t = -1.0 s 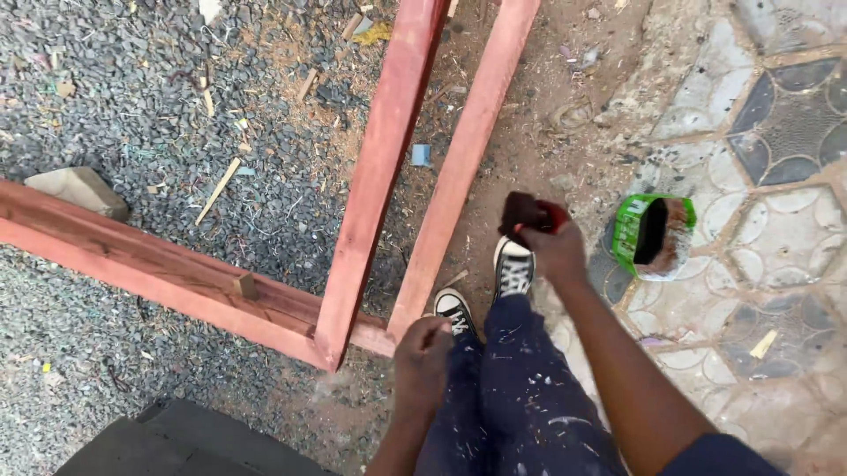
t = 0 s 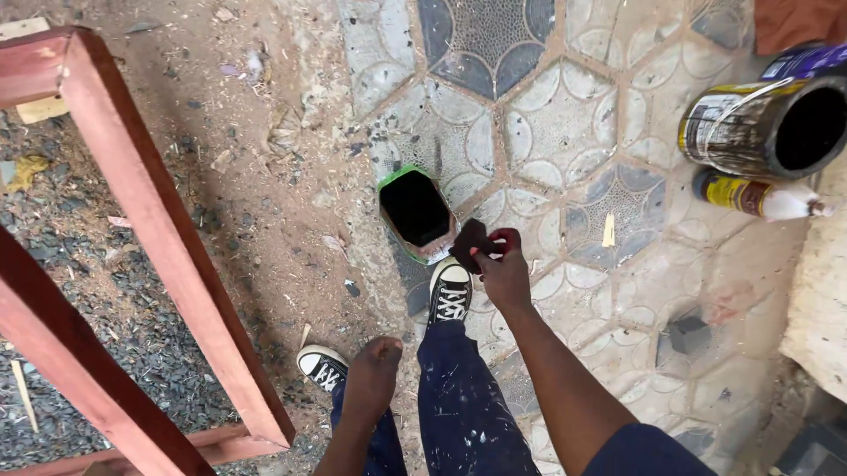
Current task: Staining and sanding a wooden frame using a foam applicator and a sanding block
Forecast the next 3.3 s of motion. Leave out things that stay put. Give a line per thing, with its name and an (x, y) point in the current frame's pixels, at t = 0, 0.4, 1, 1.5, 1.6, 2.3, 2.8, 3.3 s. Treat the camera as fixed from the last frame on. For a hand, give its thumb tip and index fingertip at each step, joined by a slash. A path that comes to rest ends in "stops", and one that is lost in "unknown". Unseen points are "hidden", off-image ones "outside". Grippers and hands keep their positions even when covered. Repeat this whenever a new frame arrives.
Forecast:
green pouch of dark stain: (416, 212) (416, 212) (453, 193) (583, 121) (592, 104) (656, 7) (697, 156) (644, 219)
dark stained foam applicator: (471, 245) (458, 241) (531, 224) (650, 177) (670, 155) (776, 30) (773, 208) (666, 246)
left hand: (395, 343)/(400, 344) (383, 236)/(384, 239) (430, 213)/(436, 228) (558, 126)/(553, 154) (564, 105)/(565, 130) outside/(630, 1) (707, 121)/(705, 129) (658, 204)/(652, 211)
right hand: (473, 251)/(492, 240) (465, 244)/(462, 225) (536, 229)/(539, 215) (655, 181)/(662, 167) (678, 156)/(682, 149) (790, 36)/(784, 43) (778, 218)/(775, 229) (665, 246)/(670, 245)

